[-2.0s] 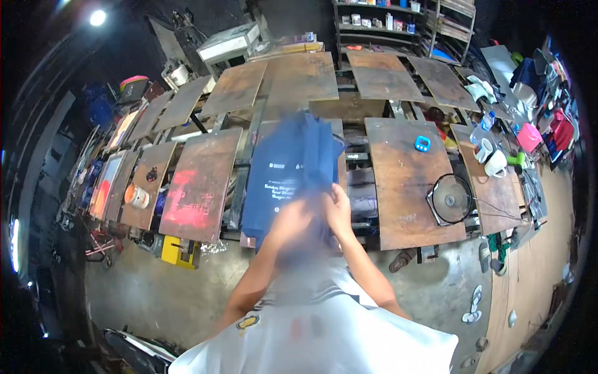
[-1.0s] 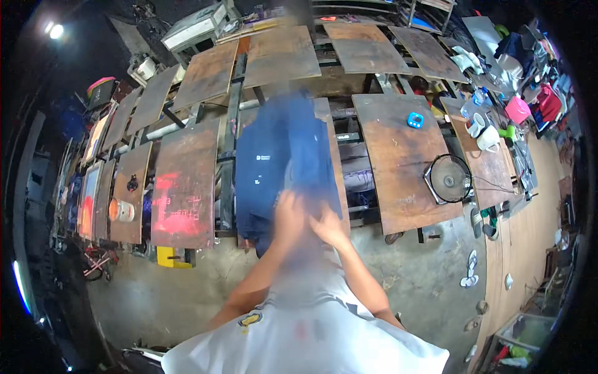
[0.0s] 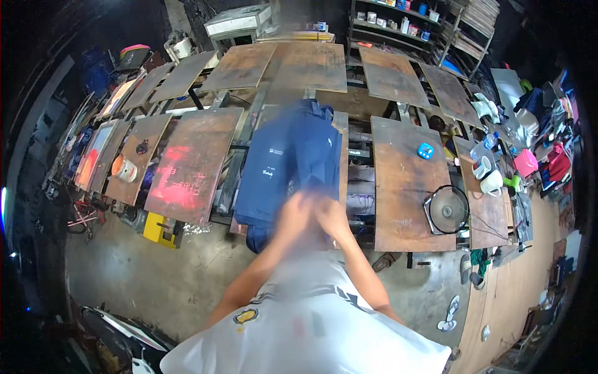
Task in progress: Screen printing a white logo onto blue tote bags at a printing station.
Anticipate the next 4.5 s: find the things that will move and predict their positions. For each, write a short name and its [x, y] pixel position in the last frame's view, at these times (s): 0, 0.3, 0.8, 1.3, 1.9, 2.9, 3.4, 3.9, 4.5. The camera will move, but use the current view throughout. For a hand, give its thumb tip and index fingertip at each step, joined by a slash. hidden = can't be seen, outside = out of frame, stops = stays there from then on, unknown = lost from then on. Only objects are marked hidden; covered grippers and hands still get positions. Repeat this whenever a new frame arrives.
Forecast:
blue printed tote bag: [316, 164] [310, 156] [308, 153] [311, 156] [306, 155] [315, 154] [317, 158] [317, 173] [312, 177]
left hand: [309, 195]/[302, 207] [296, 190]/[293, 200] [291, 183]/[289, 193] [302, 186]/[298, 198] [293, 183]/[295, 194] [309, 177]/[299, 180] [314, 181]/[307, 174] [311, 179]/[297, 184] [305, 182]/[300, 179]
right hand: [313, 205]/[321, 211] [307, 193]/[311, 200] [305, 185]/[307, 195] [305, 189]/[308, 198] [304, 182]/[302, 190] [310, 182]/[319, 184] [326, 170]/[326, 172] [321, 176]/[325, 181] [319, 180]/[321, 184]

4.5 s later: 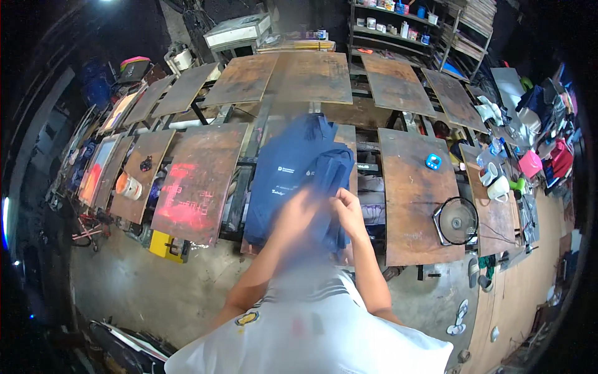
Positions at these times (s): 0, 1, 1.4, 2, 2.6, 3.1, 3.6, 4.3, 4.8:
blue printed tote bag: [324, 196] [320, 198] [318, 202] [323, 201] [333, 194] [355, 187] [349, 184] [305, 196] [304, 185]
left hand: [317, 202]/[312, 199] [313, 191]/[317, 185] [303, 179]/[297, 182] [323, 207]/[314, 181] [320, 210]/[322, 200] [314, 223]/[317, 211] [320, 222]/[320, 213] [259, 208]/[257, 203] [262, 200]/[256, 195]
right hand: [331, 199]/[333, 204] [331, 194]/[335, 193] [344, 188]/[346, 193] [331, 197]/[330, 190] [332, 195]/[332, 192] [373, 185]/[369, 185] [348, 191]/[350, 187] [321, 211]/[323, 208] [338, 205]/[338, 198]

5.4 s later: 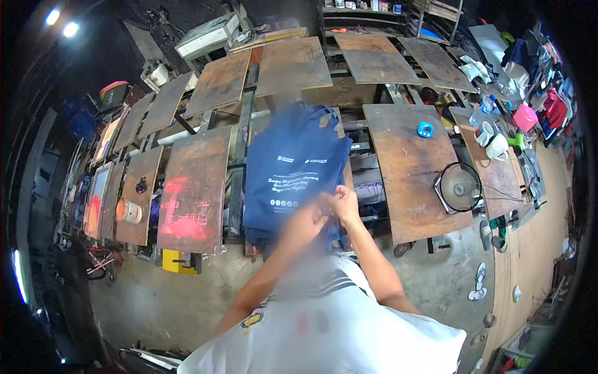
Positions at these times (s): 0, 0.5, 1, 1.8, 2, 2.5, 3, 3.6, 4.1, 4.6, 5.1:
blue printed tote bag: [297, 182] [291, 171] [291, 169] [295, 178] [296, 178] [300, 179] [301, 181] [305, 181] [303, 181] stops
left hand: [326, 219]/[316, 216] [302, 194]/[298, 193] [300, 193]/[296, 193] [302, 203]/[305, 195] [304, 201]/[304, 197] [298, 199]/[299, 195] [298, 202]/[299, 199] [296, 197]/[297, 192] [300, 197]/[303, 197] [286, 191]/[292, 189] [294, 200]/[288, 199]
right hand: [322, 194]/[330, 196] [309, 201]/[314, 205] [318, 200]/[317, 196] [314, 205]/[315, 200] [314, 205]/[316, 201] [310, 204]/[313, 200] [308, 206]/[311, 202] [306, 206]/[309, 202] [309, 203]/[309, 199] [308, 205]/[306, 200] [313, 209]/[309, 206]

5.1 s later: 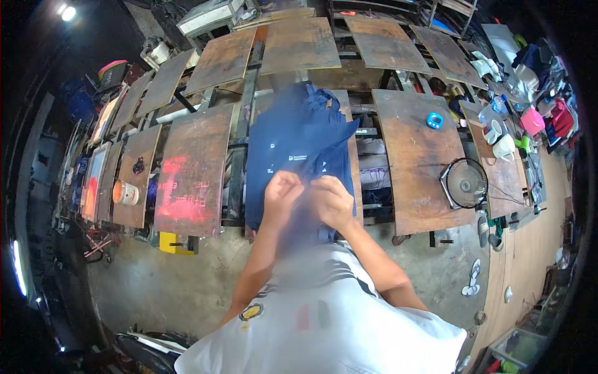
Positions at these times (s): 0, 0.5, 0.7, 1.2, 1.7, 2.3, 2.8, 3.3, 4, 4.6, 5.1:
blue printed tote bag: [310, 170] [308, 171] [308, 172] [306, 177] [299, 189] [309, 185] stops
left hand: [299, 185]/[293, 184] [293, 189]/[281, 184] [294, 190]/[281, 184] [300, 199]/[290, 191] [296, 209]/[300, 217] [289, 194]/[284, 208] [288, 194]/[284, 206] [294, 202]/[300, 205] [293, 198]/[302, 193] stops
right hand: [319, 196]/[315, 192] [317, 196]/[316, 194] [317, 194]/[316, 192] [307, 200]/[305, 207] [300, 213]/[295, 212] [300, 206]/[296, 205] [300, 205]/[296, 204] [298, 209]/[294, 209] [302, 205]/[298, 201] stops

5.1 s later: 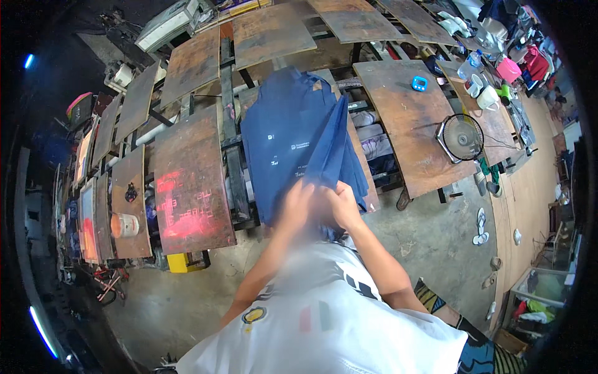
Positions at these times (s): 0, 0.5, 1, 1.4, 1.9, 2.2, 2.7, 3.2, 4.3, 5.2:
blue printed tote bag: [323, 165] [326, 165] [328, 167] [325, 167] [324, 165] [322, 167] [323, 169] [325, 165] [330, 140] [318, 169]
left hand: [309, 185]/[315, 180] [315, 190]/[317, 192] [317, 190]/[319, 192] [313, 189]/[318, 184] [309, 187]/[315, 182] [304, 184]/[313, 187] [306, 187]/[314, 191] [314, 174]/[310, 183] [314, 109]/[307, 95] [298, 133]/[297, 128]
right hand: [320, 188]/[314, 189] [321, 193]/[317, 193] [323, 189]/[319, 192] [321, 190]/[317, 192] [319, 192]/[316, 194] [314, 199]/[313, 200] [317, 196]/[315, 200] [310, 198]/[323, 202] [338, 122]/[335, 116] [317, 135]/[326, 142]

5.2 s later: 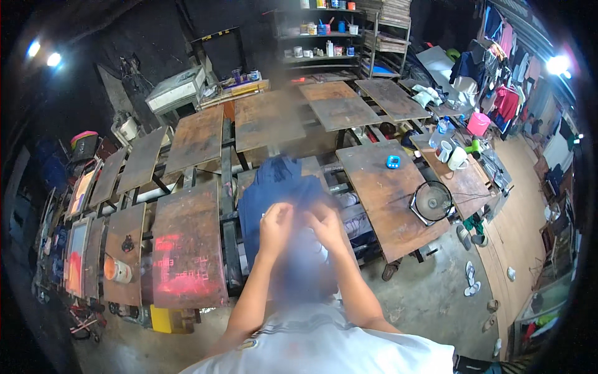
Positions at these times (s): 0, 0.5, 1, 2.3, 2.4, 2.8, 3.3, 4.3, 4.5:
blue printed tote bag: [305, 238] [304, 248] [301, 253] [304, 252] [304, 253] [307, 249] [309, 240] [294, 233] [288, 247]
left hand: [289, 209]/[289, 206] [298, 216]/[296, 212] [297, 226]/[294, 221] [291, 226]/[289, 218] [292, 227]/[289, 220] [301, 237]/[301, 229] [303, 233]/[297, 241] [293, 238]/[294, 241] [289, 243]/[291, 246]
right hand: [304, 211]/[311, 217] [302, 226]/[299, 221] [304, 223]/[307, 224] [302, 229]/[301, 221] [304, 228]/[302, 220] [320, 214]/[318, 215] [317, 214]/[314, 213] [305, 233]/[303, 232] [302, 242]/[301, 240]

